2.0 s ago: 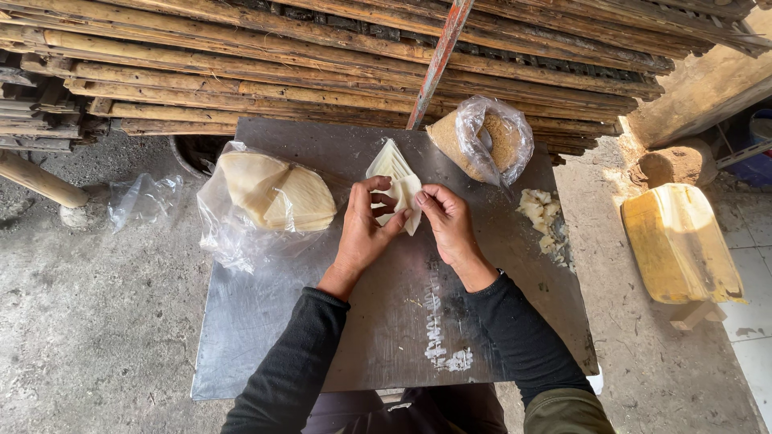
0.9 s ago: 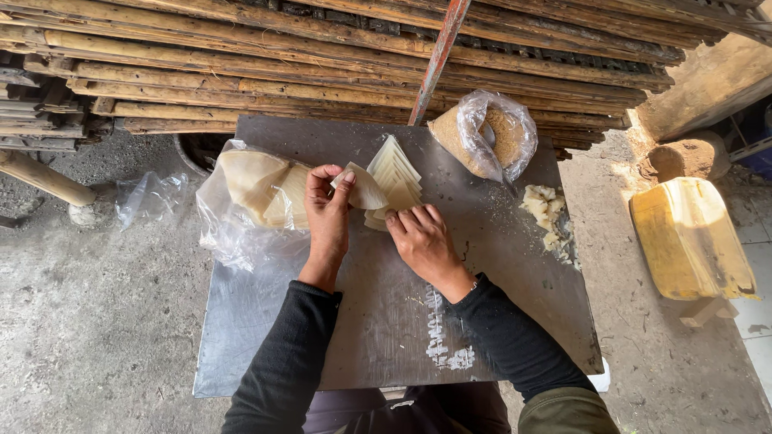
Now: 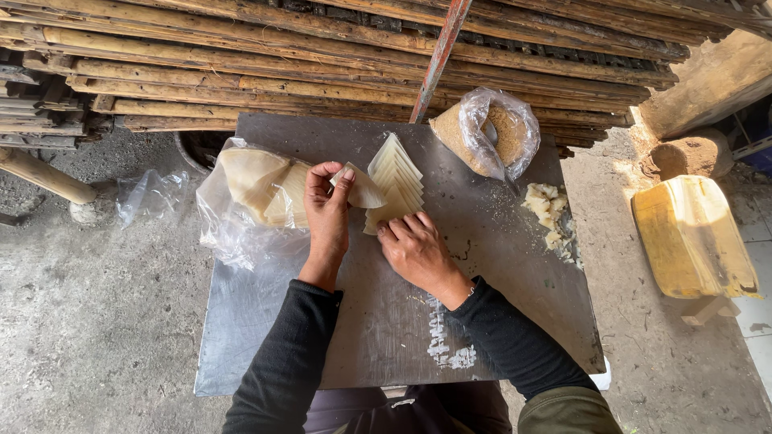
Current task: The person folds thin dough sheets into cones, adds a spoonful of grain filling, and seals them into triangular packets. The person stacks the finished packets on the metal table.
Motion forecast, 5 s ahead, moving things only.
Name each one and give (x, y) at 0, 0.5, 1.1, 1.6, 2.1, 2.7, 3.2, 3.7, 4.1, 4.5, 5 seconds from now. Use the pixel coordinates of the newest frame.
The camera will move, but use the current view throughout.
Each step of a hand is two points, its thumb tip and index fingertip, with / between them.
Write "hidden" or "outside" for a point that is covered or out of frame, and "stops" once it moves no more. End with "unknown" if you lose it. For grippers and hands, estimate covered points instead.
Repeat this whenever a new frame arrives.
thin triangular dough sheet: (392, 212) (398, 234) hidden hidden hidden hidden hidden hidden hidden hidden hidden
thin triangular dough sheet: (364, 189) (395, 207) (403, 221) (398, 226) (399, 227) (398, 224) stops
left hand: (349, 173)/(339, 168) (385, 192)/(377, 187) (395, 217)/(388, 208) (387, 223)/(380, 220) (387, 226)/(382, 220) (388, 236)/(389, 221) (400, 239)/(389, 217) (399, 237)/(383, 219) stops
right hand: (387, 238)/(385, 228) (424, 194)/(406, 193) (411, 202)/(413, 199) (402, 211)/(408, 212) (404, 209)/(409, 205) (401, 206)/(402, 202) (454, 229)/(440, 218) (576, 258)/(560, 226) (573, 242)/(557, 216) (576, 237)/(550, 214) (580, 232)/(557, 206)

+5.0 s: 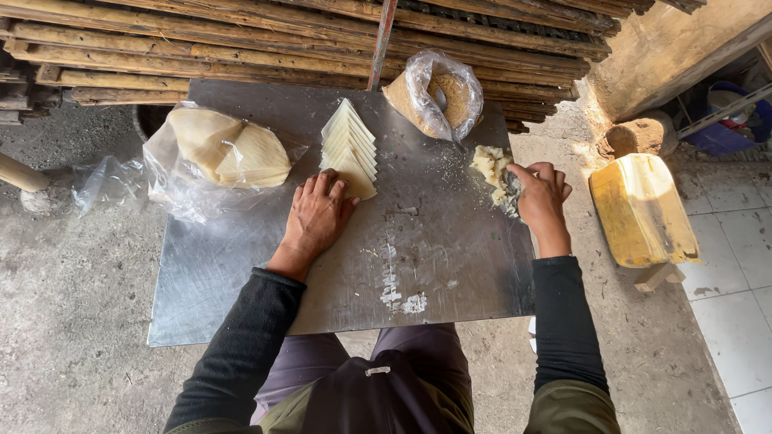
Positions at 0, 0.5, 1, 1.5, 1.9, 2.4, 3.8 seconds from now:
left hand: (355, 198)/(340, 183) (357, 198)/(342, 179) (360, 201)/(344, 183) (365, 204)/(346, 188) (366, 204)/(347, 189) (366, 201)/(347, 186) (341, 168)/(335, 152)
right hand: (530, 197)/(509, 173) (541, 195)/(521, 186) (385, 180)/(359, 164) (384, 170)/(357, 159) (395, 168)/(357, 163) (390, 152)/(350, 147) (449, 168)/(417, 157)

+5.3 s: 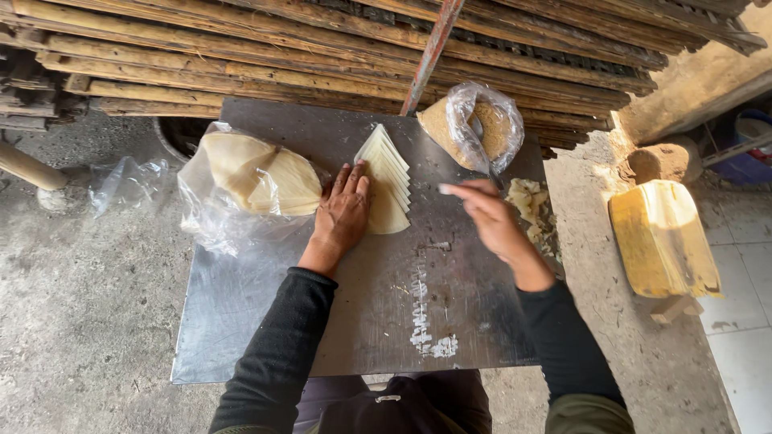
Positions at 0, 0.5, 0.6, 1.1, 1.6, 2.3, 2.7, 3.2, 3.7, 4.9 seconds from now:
right hand: (469, 207)/(450, 194) (420, 174)/(381, 163) (424, 169)/(384, 159) (419, 178)/(379, 172) (423, 148)/(377, 145) (412, 135)/(394, 119) (423, 152)/(400, 136) (564, 224)/(536, 206) (605, 238)/(560, 226) (592, 263)/(558, 241)

